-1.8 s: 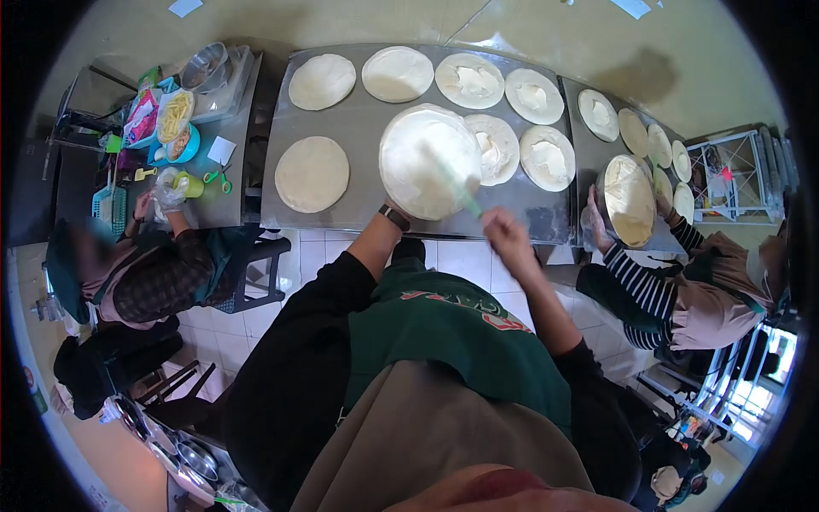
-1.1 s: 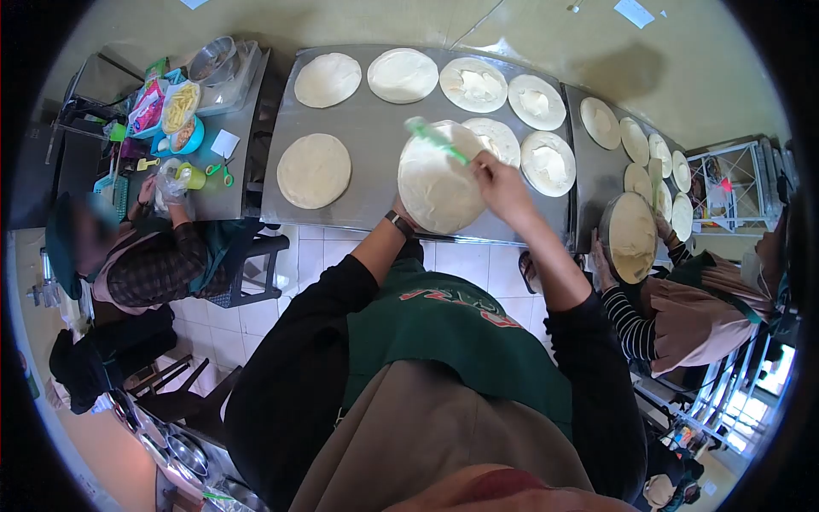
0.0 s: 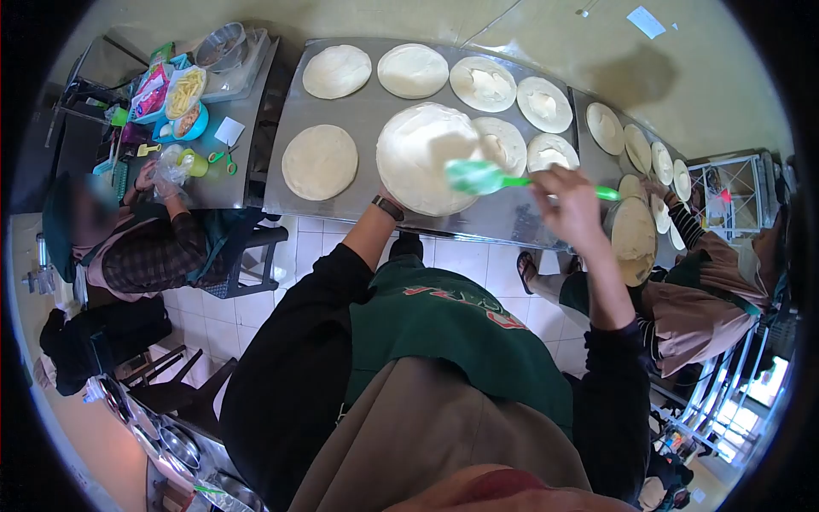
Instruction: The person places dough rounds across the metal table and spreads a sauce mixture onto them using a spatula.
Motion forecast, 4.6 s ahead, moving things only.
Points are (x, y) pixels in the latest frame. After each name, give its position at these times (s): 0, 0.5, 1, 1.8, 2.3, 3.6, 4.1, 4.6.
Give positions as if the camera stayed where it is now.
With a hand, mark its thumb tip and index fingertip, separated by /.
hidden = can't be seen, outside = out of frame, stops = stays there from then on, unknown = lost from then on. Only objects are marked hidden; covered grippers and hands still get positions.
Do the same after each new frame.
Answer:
green spatula: (509, 182) (469, 149) (504, 219) (449, 229) (463, 165) (539, 187) (532, 160) (526, 166)
dough round on a pan: (430, 159) (447, 178) (426, 162) (425, 159) hidden (431, 165) hidden hidden
left hand: (395, 141)/(432, 133) (410, 148)/(443, 145) (405, 149)/(437, 146) (404, 154)/(433, 151) unknown
right hand: (539, 193)/(538, 189) (501, 154)/(501, 148) (521, 228)/(521, 229) (477, 237)/(474, 236) (475, 189)/(474, 188) (549, 202)/(551, 198) (549, 171)/(552, 167) (546, 188)/(544, 185)

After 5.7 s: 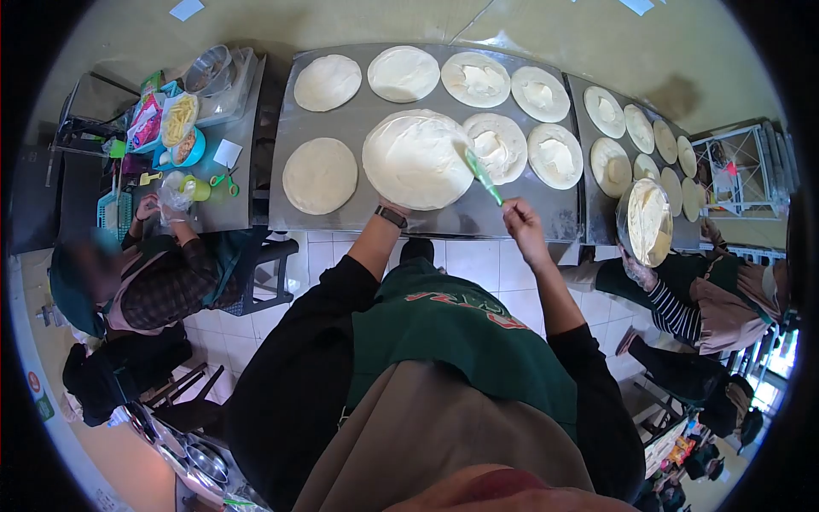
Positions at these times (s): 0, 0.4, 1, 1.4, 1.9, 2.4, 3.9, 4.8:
green spatula: (488, 183) (457, 180) (505, 203) (510, 171) (501, 157) (514, 237) (532, 205) (523, 199)
dough round on a pan: hidden (419, 161) hidden hidden hidden (404, 148) stops
dough round on a pan: (493, 148) (493, 148) (493, 148) (493, 148) (493, 148) (493, 148) hidden (482, 166)
right hand: (501, 216)/(497, 217) (473, 208)/(472, 210) (518, 215)/(518, 211) (528, 186)/(529, 177) (519, 166)/(525, 166) (530, 246)/(534, 247) (551, 231)/(550, 214) (530, 240)/(526, 232)

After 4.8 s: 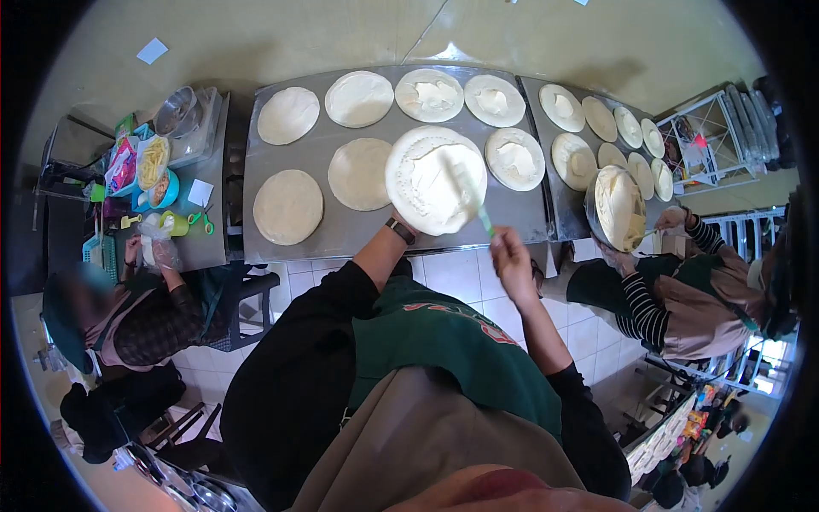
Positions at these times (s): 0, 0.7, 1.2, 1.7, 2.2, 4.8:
green spatula: (477, 205) (489, 247) (493, 220) (502, 242) (453, 263) (566, 169)
dough round on a pan: (436, 179) (446, 201) (466, 225) (459, 207) (460, 220) hidden
left hand: (413, 172)/(442, 165) (425, 187)/(455, 185) (444, 195)/(473, 198) (440, 189)/(475, 186) (437, 199)/(466, 194) unknown
right hand: (489, 244)/(485, 237) (522, 266)/(512, 250) (533, 241)/(519, 222) (514, 273)/(513, 263) (479, 283)/(475, 277) (568, 169)/(562, 165)

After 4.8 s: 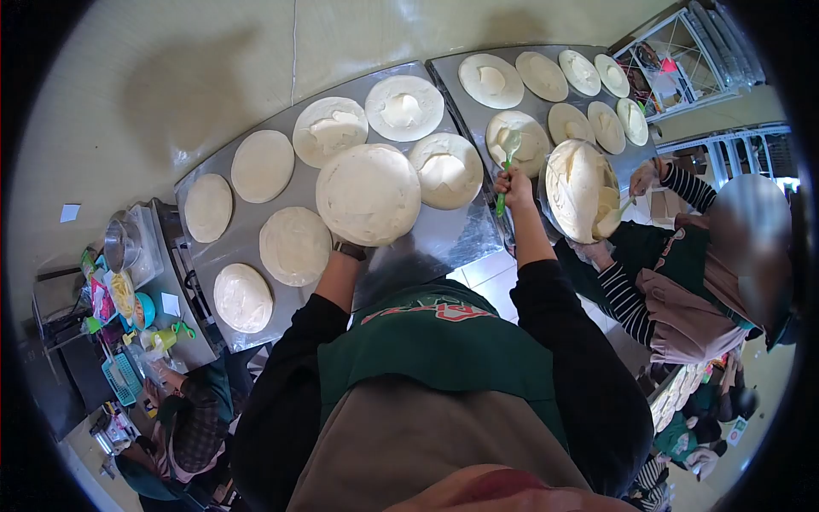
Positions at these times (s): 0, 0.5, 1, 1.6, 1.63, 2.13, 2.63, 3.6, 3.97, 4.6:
green spatula: (507, 166) (525, 167) (481, 183) (380, 252) (363, 263) (353, 277) (336, 262) (384, 215) (393, 249) (377, 281)
dough round on a pan: hidden hidden hidden hidden hidden (354, 235) (345, 237) (336, 238) hidden hidden
right hand: (508, 166)/(502, 162) (530, 179)/(518, 170) (493, 219)/(491, 210) (412, 268)/(407, 258) (405, 275)/(399, 266) (379, 284)/(374, 283) (380, 277)/(360, 264) (415, 242)/(413, 228) (443, 283)/(439, 273) (408, 293)/(405, 287)

